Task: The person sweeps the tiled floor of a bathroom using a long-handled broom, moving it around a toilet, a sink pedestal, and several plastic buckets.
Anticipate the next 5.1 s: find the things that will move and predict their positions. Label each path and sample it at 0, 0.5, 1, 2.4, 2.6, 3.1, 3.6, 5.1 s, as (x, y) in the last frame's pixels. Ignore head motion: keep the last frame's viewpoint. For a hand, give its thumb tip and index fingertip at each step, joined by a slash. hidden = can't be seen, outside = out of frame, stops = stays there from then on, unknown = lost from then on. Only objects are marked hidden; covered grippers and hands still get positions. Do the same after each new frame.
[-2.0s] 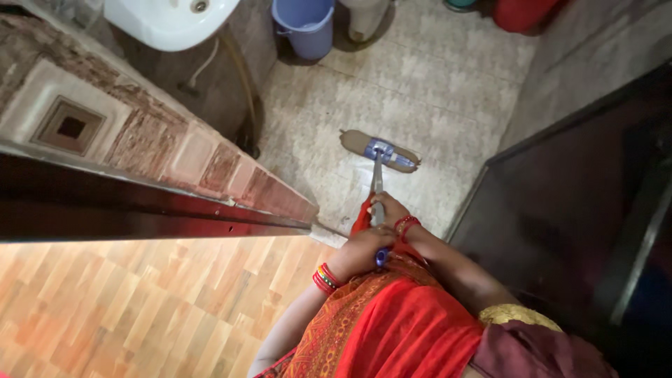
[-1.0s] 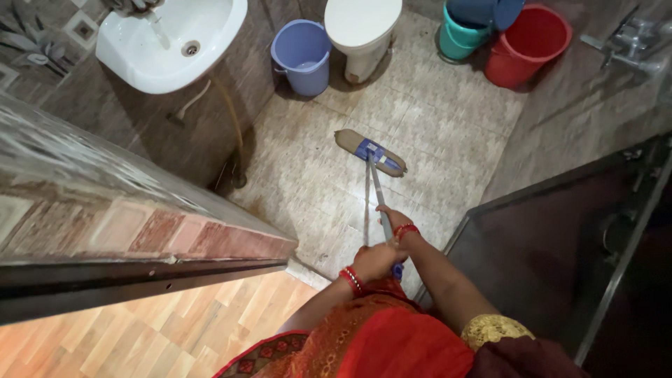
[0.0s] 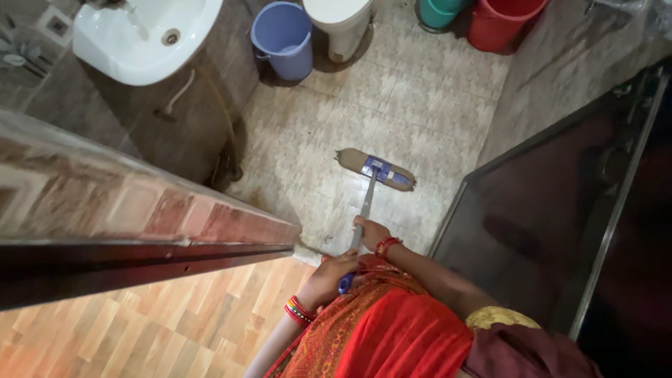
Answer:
long-handled flat mop with blue and brown head: (375, 175) (388, 122) (397, 162) (423, 135) (422, 153) (414, 172) (430, 123) (431, 132)
left hand: (363, 280)/(360, 270) (395, 215)/(390, 210) (387, 260)/(387, 252) (400, 247)/(402, 239) (398, 258)/(401, 248) (398, 273)/(399, 266) (407, 226)/(407, 222) (405, 232)/(412, 226)
right hand: (354, 229)/(356, 227) (381, 176)/(376, 173) (376, 221)/(379, 204) (397, 185)/(392, 193) (389, 213)/(387, 199) (392, 226)/(388, 219) (400, 191)/(402, 181) (405, 196)/(403, 187)

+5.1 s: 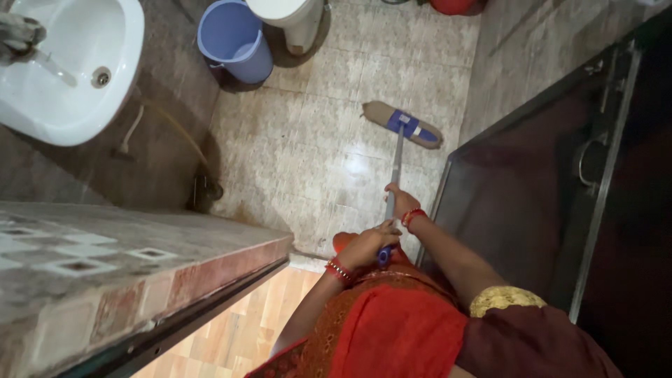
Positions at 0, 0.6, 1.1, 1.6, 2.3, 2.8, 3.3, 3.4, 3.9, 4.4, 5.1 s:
long-handled flat mop with blue and brown head: (401, 132) (406, 126) (362, 190) (340, 153) (335, 144) (304, 198) (284, 148) (279, 140) (291, 170) (295, 205) (264, 143)
left hand: (391, 248)/(397, 240) (389, 250)/(394, 243) (352, 313)/(344, 306) (342, 260)/(337, 255) (355, 248)/(353, 242) (355, 288)/(357, 280) (347, 227)/(346, 221) (347, 213)/(344, 208) (361, 243)/(361, 237) (387, 272)/(386, 262) (357, 188)/(354, 184)
right hand: (389, 199)/(386, 190) (384, 194)/(383, 178) (347, 239)/(347, 230) (338, 207)/(333, 194) (340, 219)/(339, 203) (331, 236)/(327, 233) (329, 214)/(317, 199) (322, 203)/(309, 190) (332, 220)/(327, 214) (348, 242)/(342, 227) (312, 181)/(306, 175)

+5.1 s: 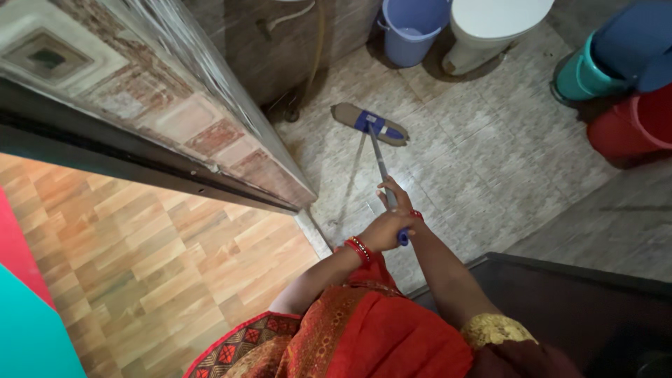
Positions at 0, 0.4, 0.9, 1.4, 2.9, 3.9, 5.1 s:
long-handled flat mop with blue and brown head: (372, 131) (361, 155) (344, 206) (354, 160) (350, 160) (348, 151) (359, 107)
left hand: (413, 235)/(413, 229) (410, 258)/(407, 254) (411, 301)/(399, 297) (429, 253)/(419, 253) (398, 270)/(396, 266) (373, 258)/(367, 250) (387, 206)/(381, 203)
right hand: (377, 191)/(378, 183) (376, 214)/(375, 206) (370, 251)/(378, 245) (383, 209)/(386, 204) (361, 212)/(364, 209) (356, 197)/(355, 199) (359, 176)/(362, 177)

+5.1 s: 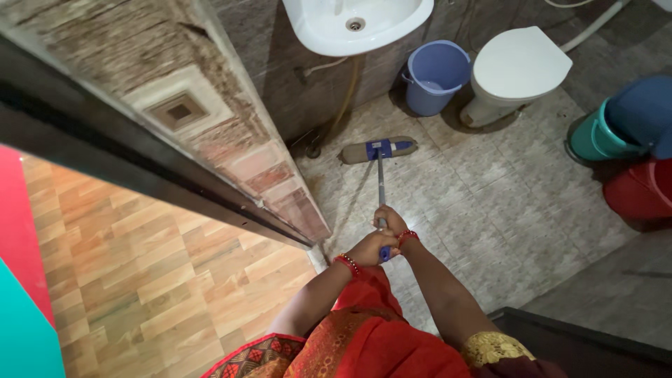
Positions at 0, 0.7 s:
long-handled flat mop with blue and brown head: (379, 156) (359, 231)
left hand: (398, 255)/(393, 251) (364, 339)/(354, 326)
right hand: (371, 222)/(374, 222) (343, 287)/(347, 283)

